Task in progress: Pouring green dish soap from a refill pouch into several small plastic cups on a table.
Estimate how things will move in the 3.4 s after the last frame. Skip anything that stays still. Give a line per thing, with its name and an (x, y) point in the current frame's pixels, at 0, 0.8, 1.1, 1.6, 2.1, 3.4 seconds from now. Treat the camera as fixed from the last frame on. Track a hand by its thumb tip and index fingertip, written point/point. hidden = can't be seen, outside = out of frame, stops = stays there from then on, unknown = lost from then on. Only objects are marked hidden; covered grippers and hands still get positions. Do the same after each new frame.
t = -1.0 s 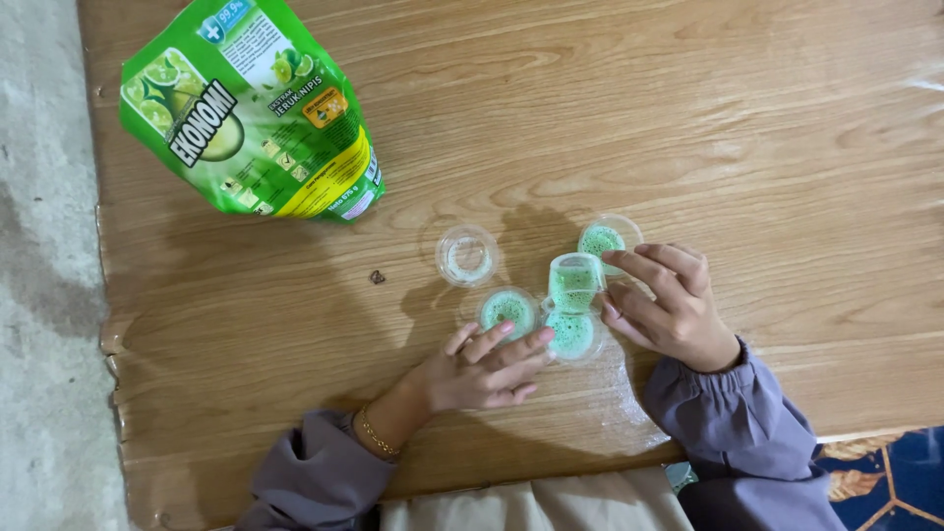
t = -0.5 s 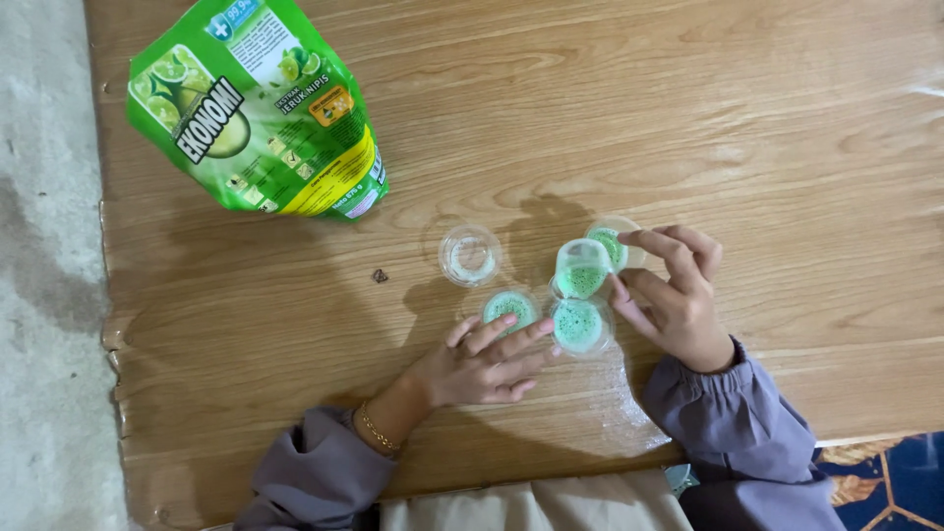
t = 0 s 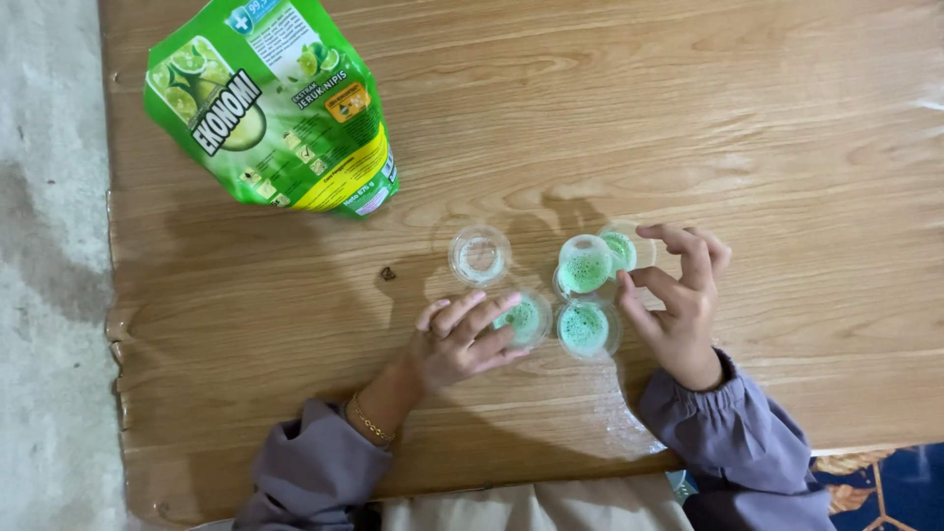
small clear plastic cup: (584, 265) (546, 291) (537, 295) (538, 295) (545, 243) (495, 227)
left hand: (526, 348)/(502, 333) (525, 358)/(521, 348) (524, 361)/(526, 347) (529, 363)/(524, 348) (533, 361)/(512, 355) (534, 358)/(516, 343)
right hand: (617, 280)/(626, 279) (575, 308)/(588, 303) (567, 315)/(579, 310) (568, 313)/(578, 308) (579, 264)/(587, 259) (526, 245)/(530, 232)

